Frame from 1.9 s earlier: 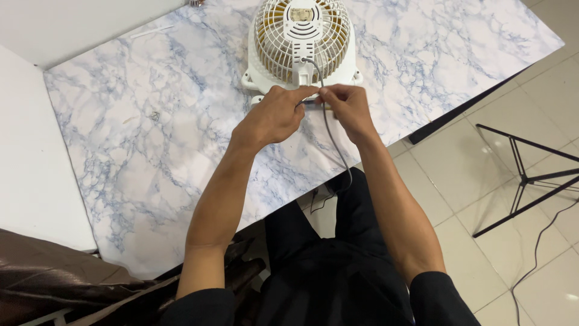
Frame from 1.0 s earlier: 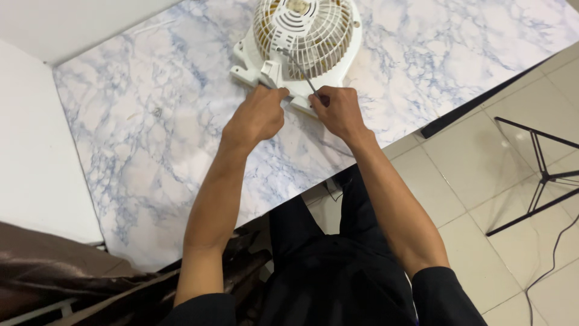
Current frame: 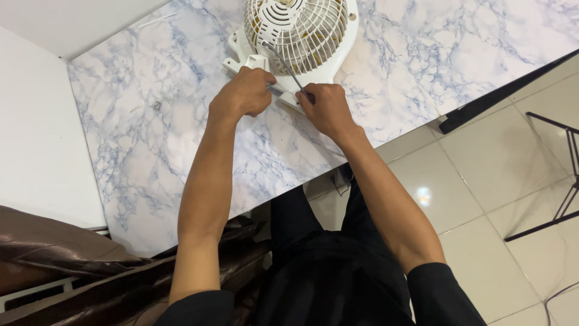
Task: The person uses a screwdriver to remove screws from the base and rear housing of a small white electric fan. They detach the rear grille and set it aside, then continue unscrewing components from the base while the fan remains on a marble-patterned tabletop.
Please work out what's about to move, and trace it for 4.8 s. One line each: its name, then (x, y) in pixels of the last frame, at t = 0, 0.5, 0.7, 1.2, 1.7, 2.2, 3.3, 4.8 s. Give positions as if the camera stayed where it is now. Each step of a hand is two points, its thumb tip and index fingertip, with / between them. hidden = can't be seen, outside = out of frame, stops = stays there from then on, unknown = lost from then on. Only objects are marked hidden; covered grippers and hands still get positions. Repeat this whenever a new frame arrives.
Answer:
small white electric fan: (293, 34) (294, 36) (293, 38) (285, 40) (262, 51) (273, 40) (271, 40) (276, 35)
black-handled screwdriver: hidden hidden hidden (257, 85) (260, 81) (246, 88) (269, 89) hidden
left hand: (253, 98)/(272, 82) (257, 95)/(273, 82) (260, 93)/(274, 81) (252, 91)/(260, 77) (259, 85)/(258, 69) (252, 96)/(249, 79) (273, 90)/(279, 74) (292, 85)/(300, 76)
right hand: (299, 94)/(304, 96) (293, 105)/(307, 101) (293, 104)/(305, 100) (293, 112)/(300, 99) (311, 108)/(323, 94) (300, 106)/(289, 106) (306, 85)/(299, 98) (313, 84)/(311, 96)

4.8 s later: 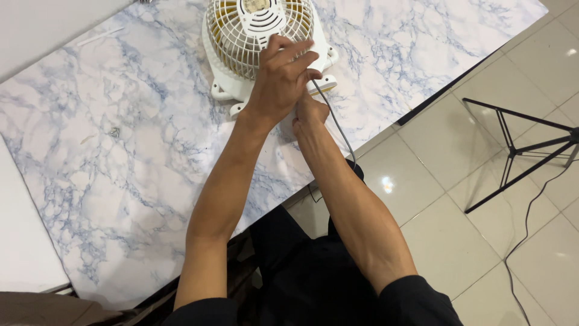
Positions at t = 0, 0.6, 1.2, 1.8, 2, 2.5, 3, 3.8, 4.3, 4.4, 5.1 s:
left hand: (305, 67)/(314, 56) (300, 62)/(304, 54) (294, 60)/(292, 54) (287, 64)/(291, 64) (292, 73)/(292, 61) (302, 70)/(298, 68) (297, 80)/(296, 70) (303, 82)/(300, 83) (302, 82)/(301, 81) (296, 86)/(296, 81) (304, 82)/(301, 80)

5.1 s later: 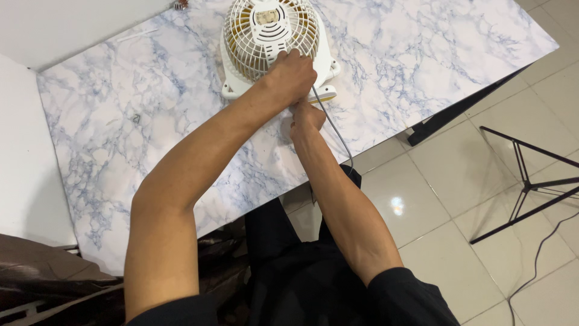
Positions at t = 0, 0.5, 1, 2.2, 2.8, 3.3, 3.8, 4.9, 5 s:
small white electric fan: (274, 43) (277, 42) (275, 34) (271, 35) (275, 33) (285, 18) (292, 1) stops
left hand: (301, 82)/(298, 80) (305, 77)/(303, 76) (305, 73)/(303, 70) (299, 82)/(299, 79) (306, 74)/(307, 70) (311, 61)/(308, 53) (324, 34)/(318, 14) (311, 27)/(314, 12) (320, 32)/(315, 15)
right hand: (301, 90)/(296, 104) (304, 86)/(300, 100) (302, 82)/(299, 94) (298, 84)/(297, 94) (301, 80)/(301, 92) (312, 71)/(308, 79) (316, 49)/(309, 55) (315, 53)/(311, 60) (316, 52)/(313, 58)

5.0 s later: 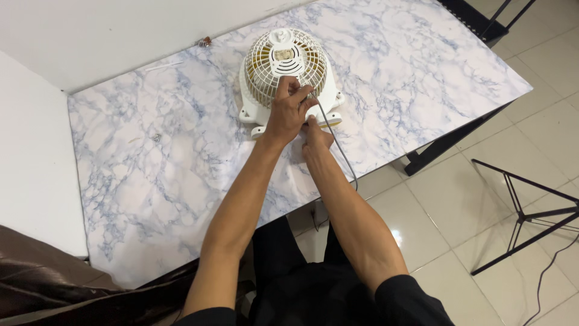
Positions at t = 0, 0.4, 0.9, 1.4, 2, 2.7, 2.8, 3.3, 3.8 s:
left hand: (316, 102)/(311, 90) (309, 98)/(315, 83) (312, 99)/(314, 87) (308, 100)/(310, 89) (309, 101)/(313, 93) (307, 97)/(309, 83) (305, 97)/(308, 82) (304, 96)/(306, 84) (297, 100)/(307, 87)

